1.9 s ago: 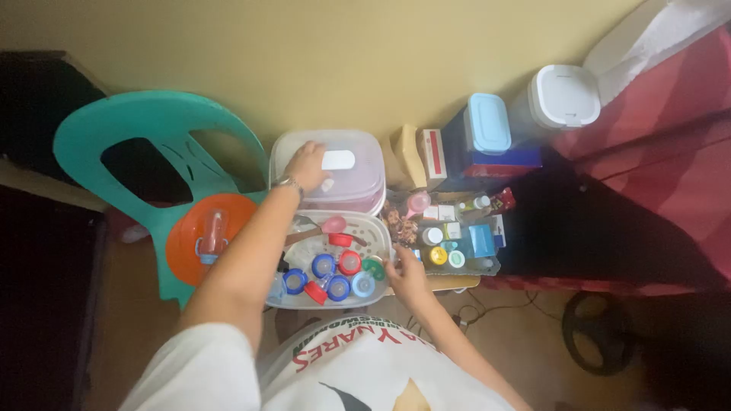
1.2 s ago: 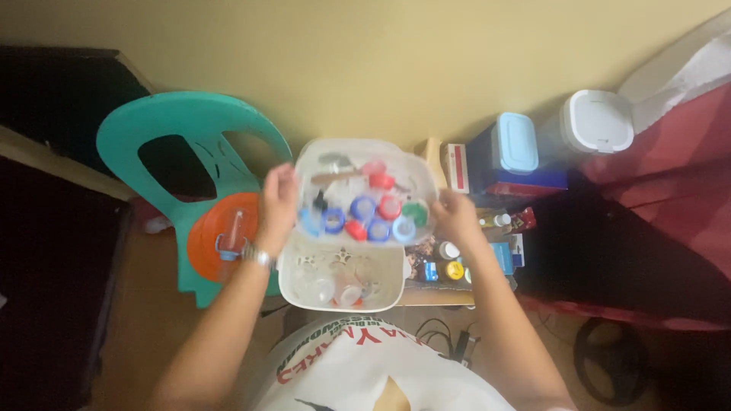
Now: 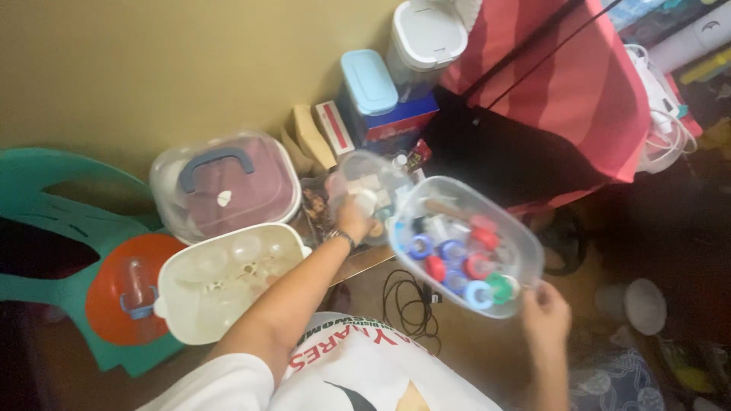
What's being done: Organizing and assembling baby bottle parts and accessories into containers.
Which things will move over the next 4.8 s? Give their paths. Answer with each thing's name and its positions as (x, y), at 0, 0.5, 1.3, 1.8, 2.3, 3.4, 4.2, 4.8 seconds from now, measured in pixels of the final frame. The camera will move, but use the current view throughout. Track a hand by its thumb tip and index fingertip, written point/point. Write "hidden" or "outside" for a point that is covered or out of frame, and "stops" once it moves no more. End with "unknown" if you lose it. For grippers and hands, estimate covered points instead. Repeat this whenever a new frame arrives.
clear tray of bottle parts: (465, 247) (396, 213) (329, 160) (311, 148) stops
clear lid with white handle: (368, 199) (337, 212) (337, 219) stops
clear baby bottle: hidden hidden hidden hidden hidden (355, 237) (394, 205) (324, 232)
red collar with nipple: (484, 237) (411, 205) (350, 160) (336, 148) (342, 142) (342, 142) (331, 146) (299, 209)
red collar with nipple: (435, 268) (378, 238) (338, 184) (321, 171) stops
left hand: (375, 222)/(361, 201) (315, 209)/(332, 212) (296, 157)/(278, 155) (276, 171)/(259, 163) (231, 274)/(223, 272) (350, 257)/(335, 212) (335, 159)/(314, 151) (302, 224)/(304, 206)
right hand: (527, 291)/(528, 283) (450, 238)/(452, 230) (354, 201)/(371, 196) (333, 188)/(331, 190) (341, 218)/(353, 205) (372, 213)/(338, 220) (380, 228)/(396, 201) (315, 261)/(318, 223)

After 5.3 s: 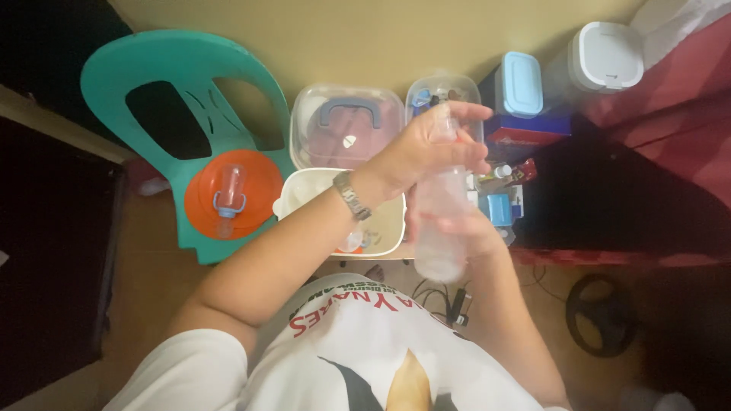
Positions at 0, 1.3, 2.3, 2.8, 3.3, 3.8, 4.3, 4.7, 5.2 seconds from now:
clear baby bottle: (441, 226) (438, 226) (426, 227) (423, 228) (421, 226) (410, 222) (415, 221) (417, 219) (477, 198)
red collar with nipple: (445, 143) (458, 185) (434, 182) (430, 185) (410, 195) (390, 208) (402, 206) (404, 206) (496, 178)
clear bottle cap: hidden hidden hidden hidden hidden (371, 195) (393, 202) (396, 202) (501, 162)
left hand: (472, 159)/(492, 123) (321, 244)/(323, 225) (306, 186)/(305, 181) (332, 206)/(327, 207) (301, 176)/(303, 172) (373, 207)/(385, 184) (400, 220)/(410, 189) (400, 226)/(410, 195) (455, 148)/(451, 128)
right hand: (444, 227)/(416, 197) (438, 218)/(426, 210) (411, 225)/(413, 207) (407, 227)/(414, 207) (404, 238)/(412, 207) (399, 244)/(408, 206) (404, 240)/(416, 202) (407, 239)/(415, 200) (453, 192)/(489, 167)

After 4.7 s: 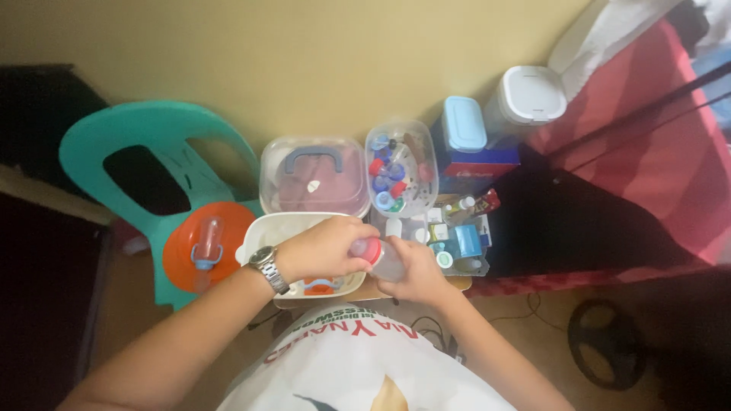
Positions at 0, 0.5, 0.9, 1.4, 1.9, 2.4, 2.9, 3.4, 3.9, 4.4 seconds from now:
clear baby bottle: (387, 261) (437, 237) (483, 272) (476, 309) (491, 313) (613, 340) (677, 304) (725, 339) (652, 273) (504, 124)
red collar with nipple: (372, 250) (454, 216) (505, 260) (503, 301) (531, 311) (667, 358) outside outside outside hidden
clear bottle cap: (360, 248) (463, 199) (517, 250) (516, 293) (550, 307) (694, 364) outside outside outside hidden
canister with white lid: (527, 100) (527, 100) (541, 94) (522, 100) (568, 140) outside outside outside outside outside
left hand: (364, 271)/(374, 241) (412, 192)/(409, 174) (522, 145)/(547, 78) (519, 139)/(534, 67) (543, 178)/(591, 103) outside outside outside outside (529, 110)/(556, 71)
right hand: (380, 282)/(384, 243) (418, 233)/(450, 206) (463, 268)/(501, 257) (463, 300)/(504, 299) (488, 306)/(522, 292) (606, 321)/(646, 326) (689, 291)/(714, 301) outside (627, 292)/(608, 227) (465, 196)/(489, 172)

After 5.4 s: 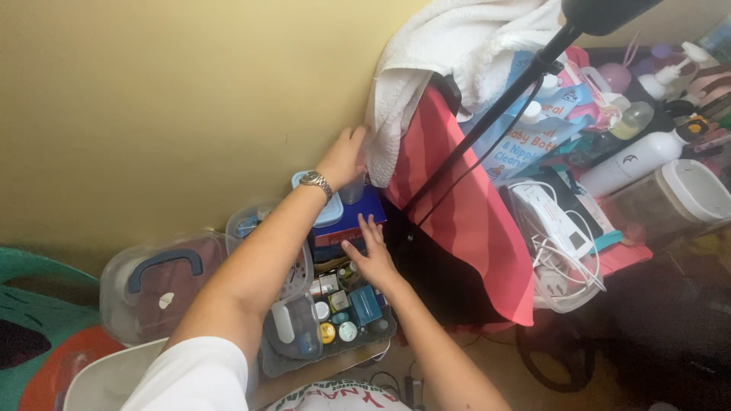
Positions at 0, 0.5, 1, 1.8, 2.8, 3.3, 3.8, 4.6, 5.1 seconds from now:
clear baby bottle: (353, 183) (351, 175) (350, 172) (340, 167) stops
clear baby bottle: hidden hidden hidden hidden (173, 358) (145, 350) (350, 320) (298, 325) (249, 317)
red collar with nipple: hidden hidden hidden hidden (273, 270) (273, 270) (274, 286) (275, 323) (192, 318)
left hand: (363, 169)/(367, 128) (358, 154)/(361, 135) (360, 174)/(359, 132) (293, 236)/(262, 196) (199, 359)/(170, 344) (165, 359)/(124, 353) (286, 262)/(292, 252) (283, 317)/(270, 319) (202, 299)/(211, 296)
right hand: (343, 245)/(361, 215) (346, 252)/(363, 222) (346, 252)/(364, 222) (325, 286)/(334, 248) (238, 362)/(235, 318) (256, 330)/(257, 324) (341, 308)/(336, 293) (298, 340)/(286, 304) (245, 335)/(235, 291)

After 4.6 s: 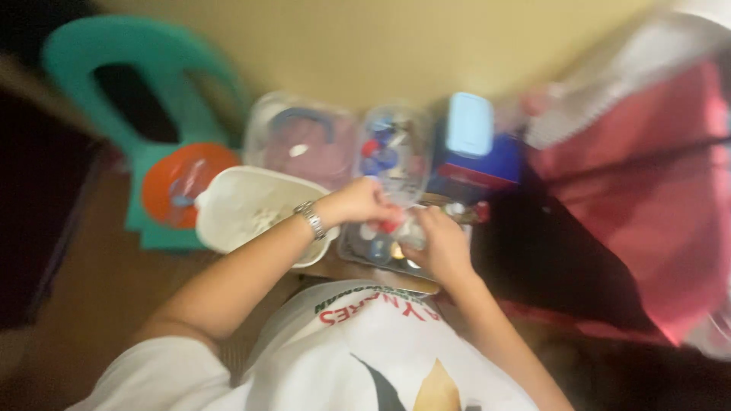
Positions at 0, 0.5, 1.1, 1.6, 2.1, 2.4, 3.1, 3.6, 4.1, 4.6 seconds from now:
clear baby bottle: (511, 116) (511, 116) (511, 116) (511, 116) (511, 116) (511, 116) (511, 116) (505, 137) (499, 130) (509, 132)
red collar with nipple: (535, 103) (535, 103) (535, 103) (535, 103) (535, 103) (535, 103) (535, 103) (529, 121) (520, 116) (527, 122)
clear bottle cap: (549, 95) (549, 95) (549, 95) (549, 95) (549, 95) (549, 95) (549, 95) (549, 110) (536, 107) (540, 115)
clear baby bottle: (411, 234) (379, 202) (401, 222) (368, 245) (363, 248) (392, 243) (445, 239) (520, 185) (519, 145) (531, 146)
red collar with nipple: (388, 220) (351, 173) (385, 187) (364, 187) (355, 196) (378, 205) (431, 220) (534, 173) (531, 130) (545, 130)
clear bottle cap: hidden hidden hidden hidden hidden (282, 178) (421, 210) (542, 165) (538, 122) (551, 123)
left hand: (401, 220)/(382, 214) (372, 162)/(374, 164) (403, 198)/(396, 198) (237, 195)/(238, 191) (239, 202)/(244, 199) (293, 197)/(302, 166) (431, 234)/(455, 211) (526, 150)/(560, 101) (529, 116)/(559, 102) (521, 127)/(565, 98)
right hand: (403, 246)/(412, 211) (365, 214)/(383, 173) (384, 249)/(387, 223) (357, 237)/(352, 216) (348, 243)/(348, 227) (372, 250)/(377, 214) (429, 256)/(441, 215) (508, 176)/(548, 172) (506, 141)/(554, 132) (508, 144)/(561, 138)

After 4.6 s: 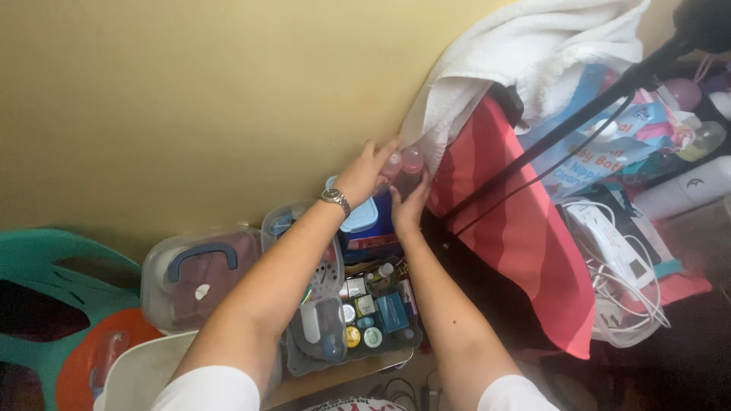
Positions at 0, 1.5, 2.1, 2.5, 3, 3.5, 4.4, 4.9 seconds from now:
clear baby bottle: (385, 178) (360, 204) (360, 204) (360, 204) (360, 204) (346, 196) (363, 202) (345, 207)
red collar with nipple: (392, 166) (368, 232) (368, 232) (368, 232) hidden hidden (368, 231) (358, 238)
clear bottle cap: (395, 158) (371, 246) (371, 246) (371, 246) hidden hidden (369, 247) (351, 255)
clear baby bottle: (408, 182) (398, 177) (393, 180) (359, 183) (414, 254) (413, 271) (391, 194) (366, 202)
red collar with nipple: (412, 163) (372, 167) (369, 170) (383, 179) (435, 282) (434, 298) (402, 226) (385, 234)
clear bottle cap: (413, 155) (360, 165) (358, 168) (388, 177) (443, 295) (445, 312) (408, 241) (390, 248)
container with light blue lid: (354, 208) (317, 201) (304, 211) (294, 214) (398, 187) (399, 195) stops
left hand: (383, 176)/(399, 140) (347, 224)/(330, 191) (321, 243)/(327, 232) (317, 247)/(326, 233) (418, 218)/(425, 203) (367, 234)/(379, 220) (358, 241)/(378, 218) (360, 218)/(327, 189)
right hand: (391, 188)/(427, 165) (372, 236)/(402, 208) (393, 193)/(406, 160) (387, 190)/(389, 162) (413, 280)/(443, 261) (414, 297)/(440, 277) (398, 227)/(406, 206) (367, 245)/(365, 218)

